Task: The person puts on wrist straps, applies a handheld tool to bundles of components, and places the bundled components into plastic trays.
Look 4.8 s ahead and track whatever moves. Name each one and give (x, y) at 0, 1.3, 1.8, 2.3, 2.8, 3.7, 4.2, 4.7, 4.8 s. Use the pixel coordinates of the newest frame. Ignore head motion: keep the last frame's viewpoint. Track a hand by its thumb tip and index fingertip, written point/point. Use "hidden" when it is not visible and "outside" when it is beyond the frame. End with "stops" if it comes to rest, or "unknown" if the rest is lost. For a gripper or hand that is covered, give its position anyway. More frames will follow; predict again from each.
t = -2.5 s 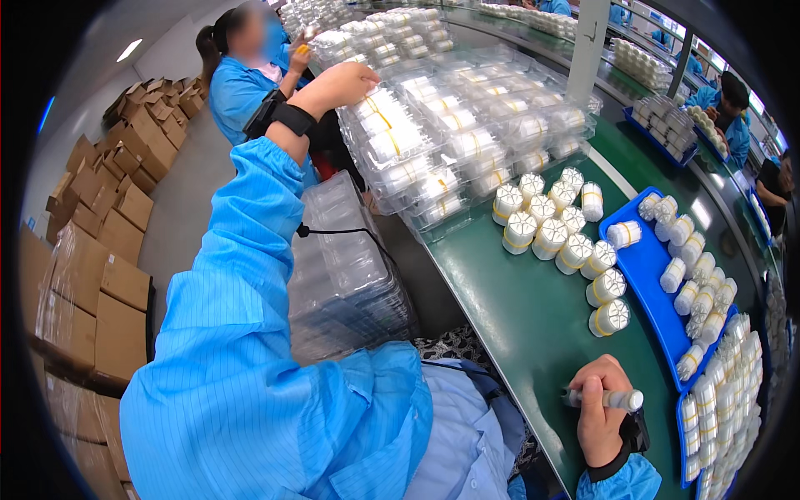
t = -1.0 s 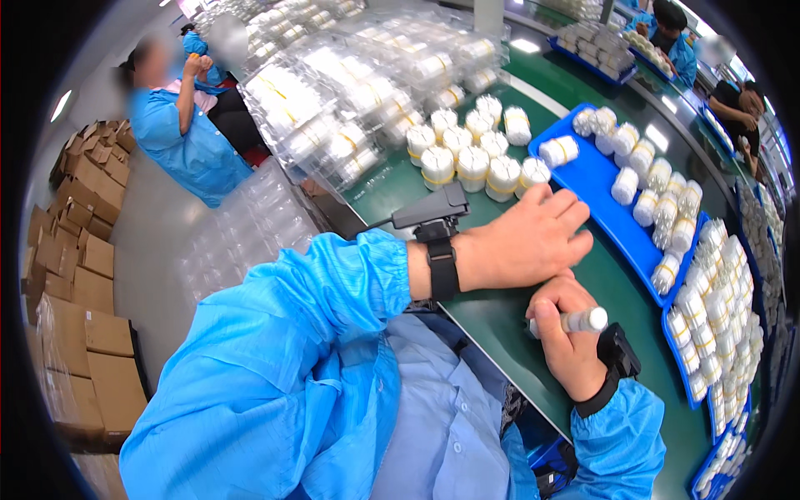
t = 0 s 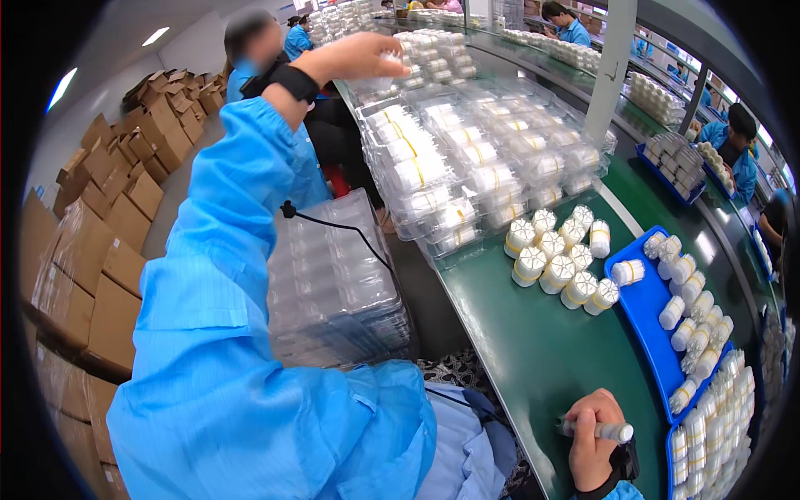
translucent handheld tool: (598, 430) (598, 434) (598, 433) (596, 433) (594, 429) (596, 428) (669, 461) hidden (644, 451)
white yellow-banded component bundle: (392, 60) (431, 91) (440, 90) hidden hidden hidden hidden hidden hidden
left hand: (405, 71)/(397, 54) (428, 91)/(442, 85) (442, 92)/(447, 85) (472, 96)/(454, 80) (564, 296)/(600, 233) (554, 293)/(579, 267) (561, 295)/(581, 268) (556, 258)/(556, 224) (561, 286)/(568, 245)

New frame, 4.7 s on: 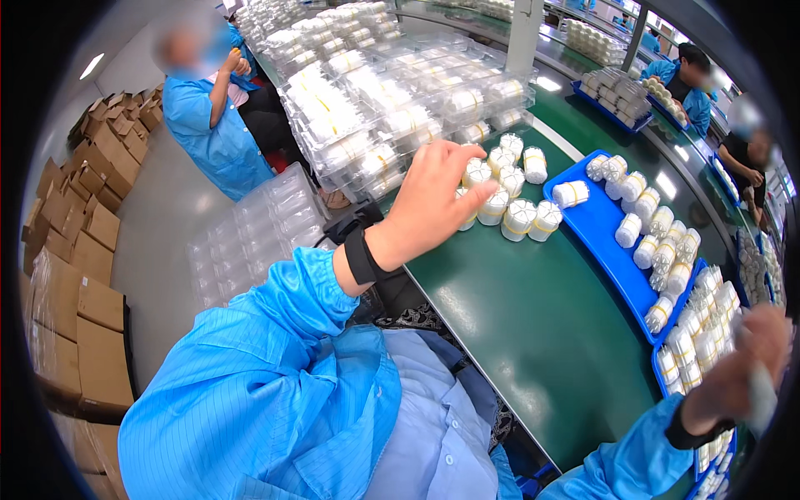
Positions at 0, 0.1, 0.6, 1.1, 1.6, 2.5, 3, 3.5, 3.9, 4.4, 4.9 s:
translucent handheld tool: (759, 394) (624, 370) (487, 361) stops
white yellow-banded component bundle: (545, 220) (545, 220) (545, 220) (545, 220) (545, 220) (545, 220) (551, 224) (424, 69) (370, 63) hidden hidden
white yellow-banded component bundle: (492, 205) (492, 205) (497, 204) (486, 208) (395, 56) (406, 93) stops
left hand: (484, 184)/(478, 152) (497, 213)/(496, 171) (499, 221)/(504, 184) (483, 232)/(491, 173) (394, 73)/(413, 53) (402, 69)/(412, 57) (550, 247)/(557, 198) (430, 100)/(435, 47) (354, 66)/(380, 41) (359, 60)/(370, 36) (393, 59)/(403, 42)
right hand: (714, 310)/(725, 313) (617, 317)/(645, 330) (482, 344)/(504, 353) stops

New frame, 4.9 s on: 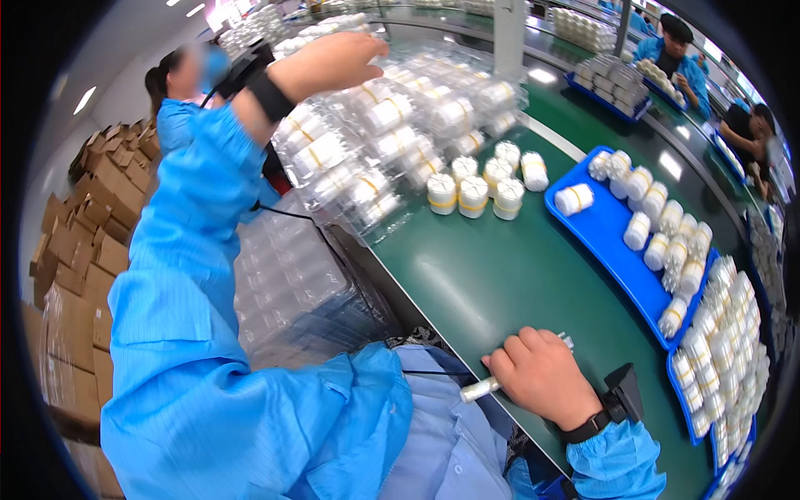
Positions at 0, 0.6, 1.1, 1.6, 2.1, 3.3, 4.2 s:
translucent handheld tool: (491, 385) (485, 380) (507, 387) outside (632, 427) (525, 352) (525, 351)
white yellow-banded component bundle: (508, 199) (508, 199) (509, 192) (506, 197) (524, 231) (450, 65) hidden
left hand: (374, 77)/(382, 57) (510, 221)/(510, 171) (513, 210)/(512, 171) (509, 213)/(507, 176) (516, 257)/(520, 209) (457, 73)/(454, 61) (453, 61)/(418, 60)
right hand: (492, 366)/(513, 368) (489, 364)/(509, 365) (500, 369)/(507, 367) outside (557, 424)/(548, 429) (533, 337)/(535, 331) (535, 340)/(534, 327)

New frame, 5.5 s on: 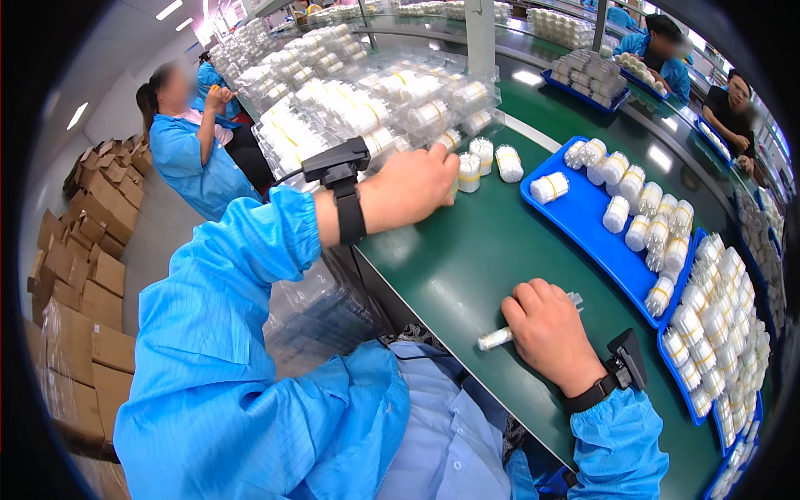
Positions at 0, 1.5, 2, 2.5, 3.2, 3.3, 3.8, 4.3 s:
white yellow-banded component bundle: (468, 172) (468, 172) (468, 172) (469, 178) (451, 55) (451, 61) (456, 69) (456, 72)
left hand: (444, 199)/(440, 168) (371, 65)/(373, 56) (380, 52)/(396, 49) (498, 173)/(477, 141) (437, 42)/(471, 44) (438, 50)/(471, 57) (448, 47)/(460, 47) (469, 65)/(452, 58)

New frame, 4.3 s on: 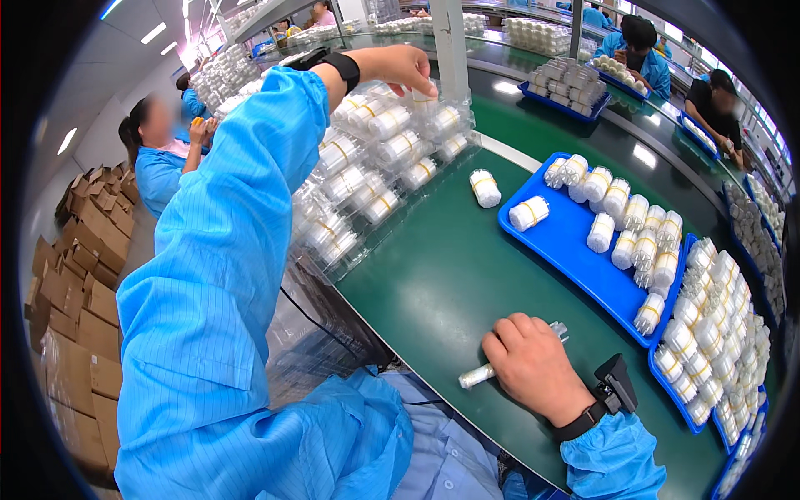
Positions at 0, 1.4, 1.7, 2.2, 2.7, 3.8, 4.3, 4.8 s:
translucent handheld tool: (488, 371) (485, 366) (488, 367) (489, 367) (490, 370) (688, 446) hidden (603, 363)
white yellow-banded component bundle: (529, 212) (529, 212) (529, 212) (529, 212) (529, 212) hidden (536, 207) (550, 209)
white yellow-banded component bundle: (485, 189) (487, 194) (493, 195) (391, 50) hidden hidden hidden hidden
left hand: (439, 87)/(422, 80) (490, 186)/(490, 168) (482, 200)/(496, 185) (379, 57)/(402, 44) (378, 82)/(402, 81) (527, 226)/(537, 204) (535, 216)/(536, 184) (553, 215)/(551, 187)
right hand: (497, 356)/(498, 351) (494, 354)/(495, 348) (496, 356)/(496, 347) (497, 354)/(497, 348) (498, 356)/(499, 350) (623, 481)/(594, 467) unknown

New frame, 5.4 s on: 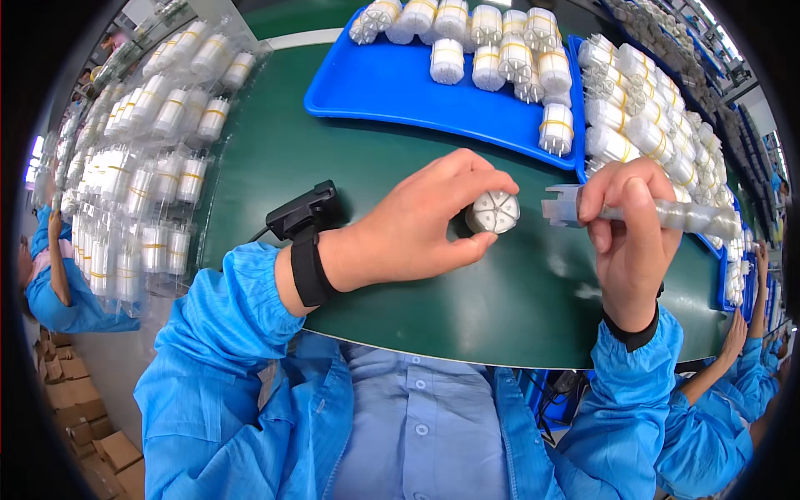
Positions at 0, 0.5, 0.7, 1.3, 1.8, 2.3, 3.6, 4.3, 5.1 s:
translucent handheld tool: (640, 212) (617, 226) (610, 221) (617, 218) (628, 224) (609, 215) (606, 213) (582, 213) (580, 214)
white yellow-banded component bundle: (492, 212) (501, 226) (499, 223) (503, 228) (501, 230) (507, 231) (526, 225) stops
left hand: (482, 241)/(511, 192) (499, 251)/(519, 199) (504, 253)/(524, 200) (495, 251)/(530, 185) (500, 254)/(518, 203) (508, 258)/(524, 203) (528, 261)/(534, 207) (529, 258)/(537, 209) (526, 252)/(540, 203)
right hand: (629, 170)/(604, 197) (574, 194)/(570, 219) (556, 189)/(561, 221) (586, 176)/(579, 214) (601, 176)/(592, 216) (581, 178)/(569, 216) (603, 171)/(580, 213) (604, 177)/(586, 215) (600, 181)/(585, 217)

